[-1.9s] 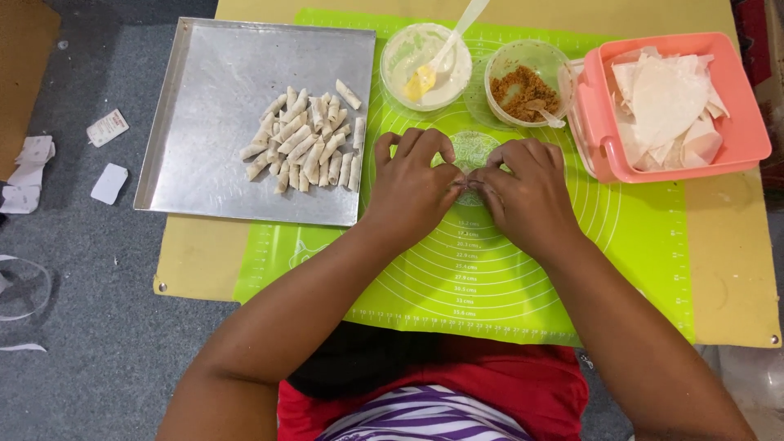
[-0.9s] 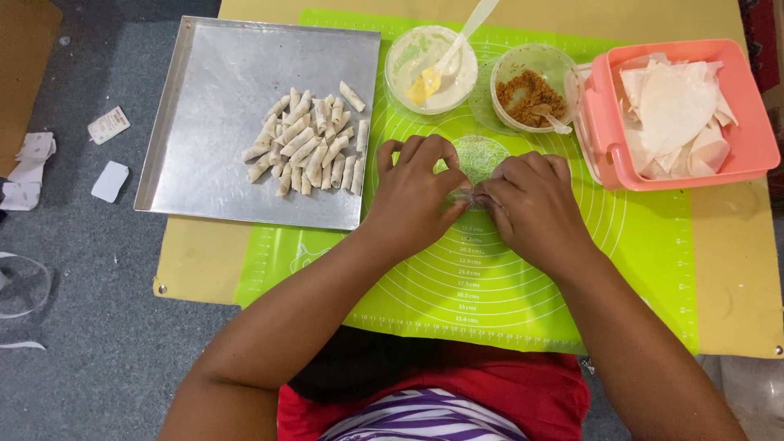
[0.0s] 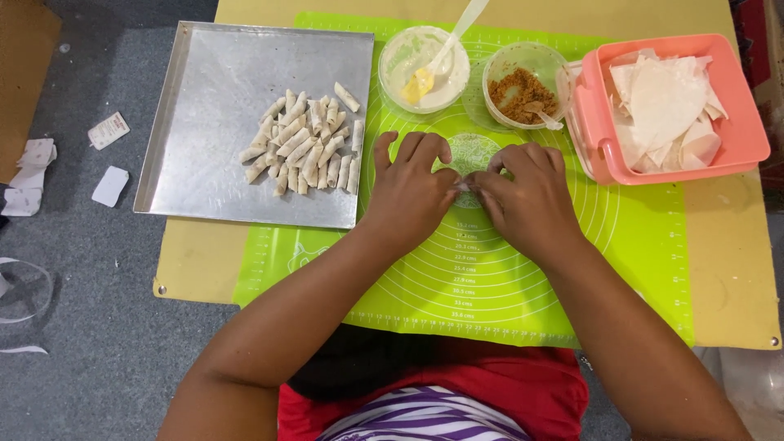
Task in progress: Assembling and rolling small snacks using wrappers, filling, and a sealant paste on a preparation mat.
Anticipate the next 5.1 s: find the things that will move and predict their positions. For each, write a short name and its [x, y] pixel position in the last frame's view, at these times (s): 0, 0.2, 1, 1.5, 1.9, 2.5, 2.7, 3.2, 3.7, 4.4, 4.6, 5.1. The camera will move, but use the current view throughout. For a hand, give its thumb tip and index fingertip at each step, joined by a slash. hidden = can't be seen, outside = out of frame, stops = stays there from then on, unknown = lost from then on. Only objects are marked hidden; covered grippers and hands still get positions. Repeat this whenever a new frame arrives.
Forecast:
small rolled snack: [463, 185] [466, 182] [475, 157] [327, 98] [244, 136] [238, 121] stops
triangular white wrapper piece: hidden hidden hidden hidden hidden hidden hidden hidden [662, 83] [452, 131] [452, 135] [454, 138]
left hand: [455, 183]/[451, 182] [455, 184]/[449, 180] [462, 166]/[467, 159] [314, 109]/[311, 97] [248, 120]/[246, 109] [364, 121]/[366, 114] [487, 141]/[488, 116] [650, 144]/[633, 77] [652, 109]/[651, 88] [441, 123]/[446, 116] [441, 127]/[443, 122] [438, 130]/[439, 121]
right hand: [481, 184]/[477, 183] [484, 177]/[479, 173] [503, 174]/[502, 152] [461, 192]/[453, 170] [351, 181]/[342, 165] [465, 147]/[461, 144] [624, 99]/[615, 85] [668, 88]/[674, 82] [691, 70]/[690, 61] [453, 172]/[465, 144] [453, 172]/[464, 146] [458, 179]/[456, 155]

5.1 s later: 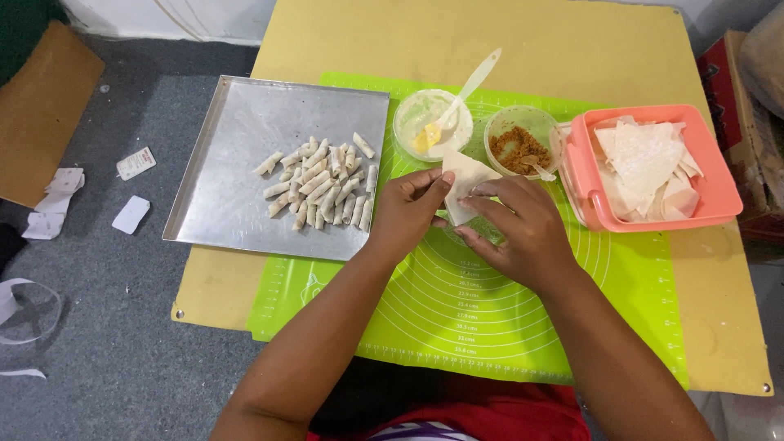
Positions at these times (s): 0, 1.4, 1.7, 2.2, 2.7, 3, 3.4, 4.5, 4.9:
triangular white wrapper piece: [463, 186] [454, 193] [445, 187] [450, 216] [451, 207] [458, 215] [457, 219] [453, 230] [458, 234]
triangular white wrapper piece: [472, 183] [499, 187] [501, 180] [499, 210] [489, 209] [492, 213] [495, 220] [496, 232] [495, 232]
left hand: [448, 178]/[449, 171] [449, 183]/[450, 168] [433, 177]/[437, 162] [465, 198]/[457, 183] [457, 196]/[458, 193] [472, 196]/[469, 196] [475, 208]/[469, 203] [470, 219]/[464, 216] [464, 213]/[464, 218]
right hand: [466, 222]/[465, 201] [539, 178]/[534, 178] [553, 172]/[547, 172] [535, 186]/[528, 185] [522, 185]/[508, 183] [489, 214]/[492, 204] [493, 208]/[494, 202] [487, 219]/[485, 215] [486, 221]/[484, 216]

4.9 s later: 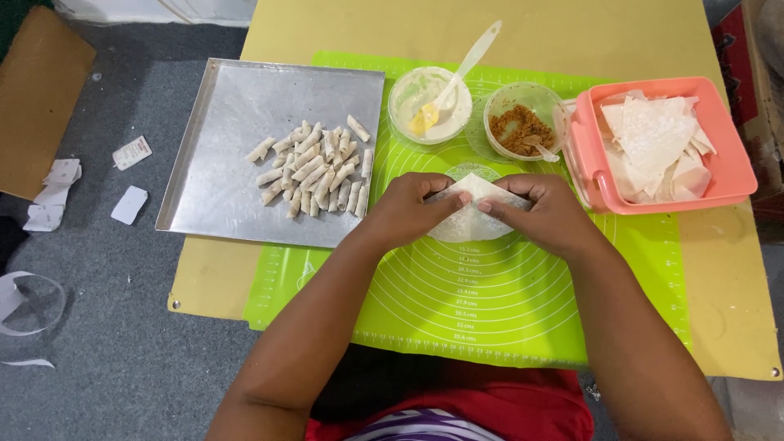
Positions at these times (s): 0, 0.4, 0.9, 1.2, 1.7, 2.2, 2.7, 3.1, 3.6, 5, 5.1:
triangular white wrapper piece: [453, 220] [452, 223] [451, 229] [451, 230] [451, 234] [449, 233] [450, 233] [448, 239] [452, 213] [464, 227] [458, 228]
triangular white wrapper piece: [491, 217] [493, 218] [492, 221] [491, 224] [490, 226] [490, 229] [493, 232] [492, 237] [496, 222] [633, 148] [633, 148]
left hand: [459, 198]/[460, 203] [460, 197]/[461, 204] [464, 195]/[465, 202] [463, 198]/[464, 202] [461, 200]/[465, 203] [458, 196]/[465, 199] [464, 193]/[468, 191] [463, 195]/[466, 196] [443, 170]/[448, 171] [445, 222]/[442, 211] [448, 198]/[434, 187]
right hand: [482, 206]/[480, 201] [484, 205]/[478, 203] [484, 201]/[479, 199] [485, 200]/[478, 199] [484, 200]/[476, 199] [486, 200]/[476, 199] [485, 199]/[477, 195] [483, 205]/[474, 202] [493, 188]/[488, 185] [492, 186]/[491, 178] [476, 203]/[470, 198]

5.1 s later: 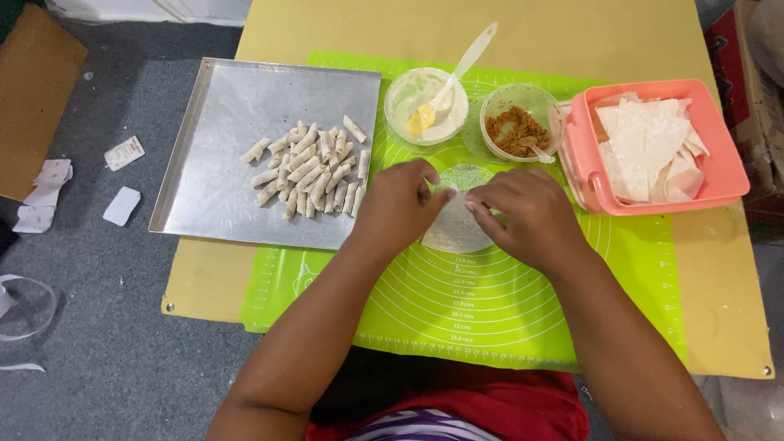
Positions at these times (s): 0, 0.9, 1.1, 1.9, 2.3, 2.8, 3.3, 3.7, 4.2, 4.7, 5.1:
clear tub of white paste: [426, 107] [422, 111] [426, 116] [448, 146] [426, 121] [426, 110] stops
yellow-tipped pastry brush: [452, 80] [452, 80] [452, 80] [522, 157] [548, 152] [547, 153] [521, 166] [504, 170] [503, 173] [509, 167] [515, 170]
left hand: [447, 198]/[433, 187] [395, 134]/[380, 110] [389, 137]/[381, 106] [405, 151]/[414, 113] [386, 141]/[390, 103] [398, 131]/[371, 102] [441, 209]/[406, 215] [438, 215]/[418, 210] stops
right hand: [475, 203]/[469, 198] [478, 202]/[469, 196] [497, 182]/[488, 166] [577, 150]/[561, 151] [610, 140]/[594, 144] [598, 138]/[589, 142] [568, 141]/[555, 151] [540, 152]/[533, 157] [540, 155]/[531, 159] [546, 154]/[536, 161] [555, 158]/[542, 160]

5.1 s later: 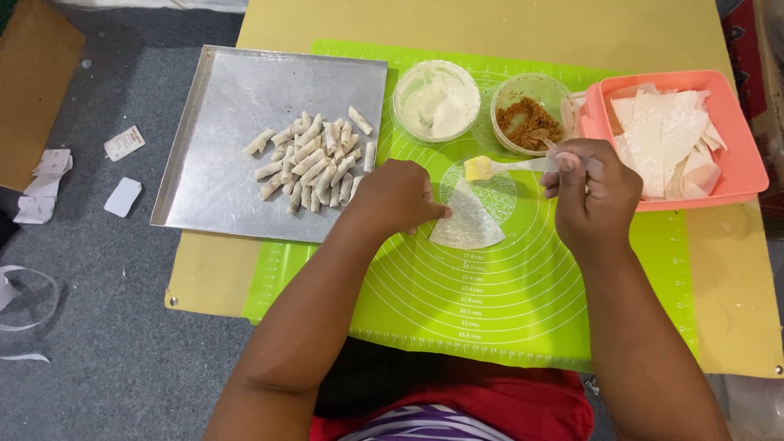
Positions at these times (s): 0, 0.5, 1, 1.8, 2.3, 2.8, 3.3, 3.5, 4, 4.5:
yellow-tipped pastry brush: [529, 165] [516, 172] [538, 162] [483, 88] [473, 78] stops
small clear plastic spoon: [548, 140] [548, 140] [548, 140] [548, 140] [548, 142] [539, 123] [534, 134] [529, 138] [533, 131] [532, 127]
left hand: [445, 213]/[425, 209] [446, 213]/[424, 209] [450, 215]/[422, 217] [427, 147]/[412, 135] [458, 161]/[456, 146] [494, 187]/[491, 135] [499, 188]/[500, 145] stops
right hand: [571, 153]/[557, 155] [555, 151]/[542, 157] [585, 141]/[568, 153] [540, 54]/[512, 58] [549, 175]/[561, 136] [567, 126]/[568, 128] [555, 133]/[559, 141] [552, 139]/[554, 145] [560, 135]/[565, 140] [546, 132]/[547, 136]

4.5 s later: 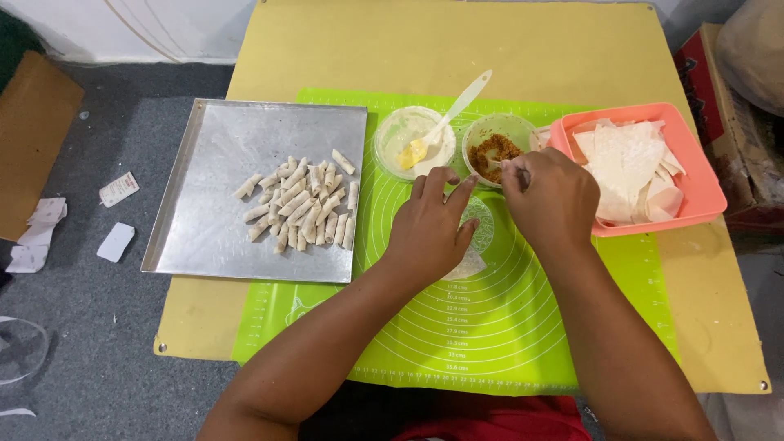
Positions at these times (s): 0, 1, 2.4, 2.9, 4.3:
small clear plastic spoon: [500, 164] [500, 163] [491, 179] [472, 248] [471, 252]
left hand: [472, 219]/[469, 182] [471, 221]/[467, 184] [436, 199]/[434, 184] [418, 255]/[414, 243] [418, 251]/[414, 242]
right hand: [513, 168]/[515, 172] [524, 168]/[522, 172] [520, 173]/[520, 186] [497, 240]/[495, 239] [500, 246]/[494, 242]

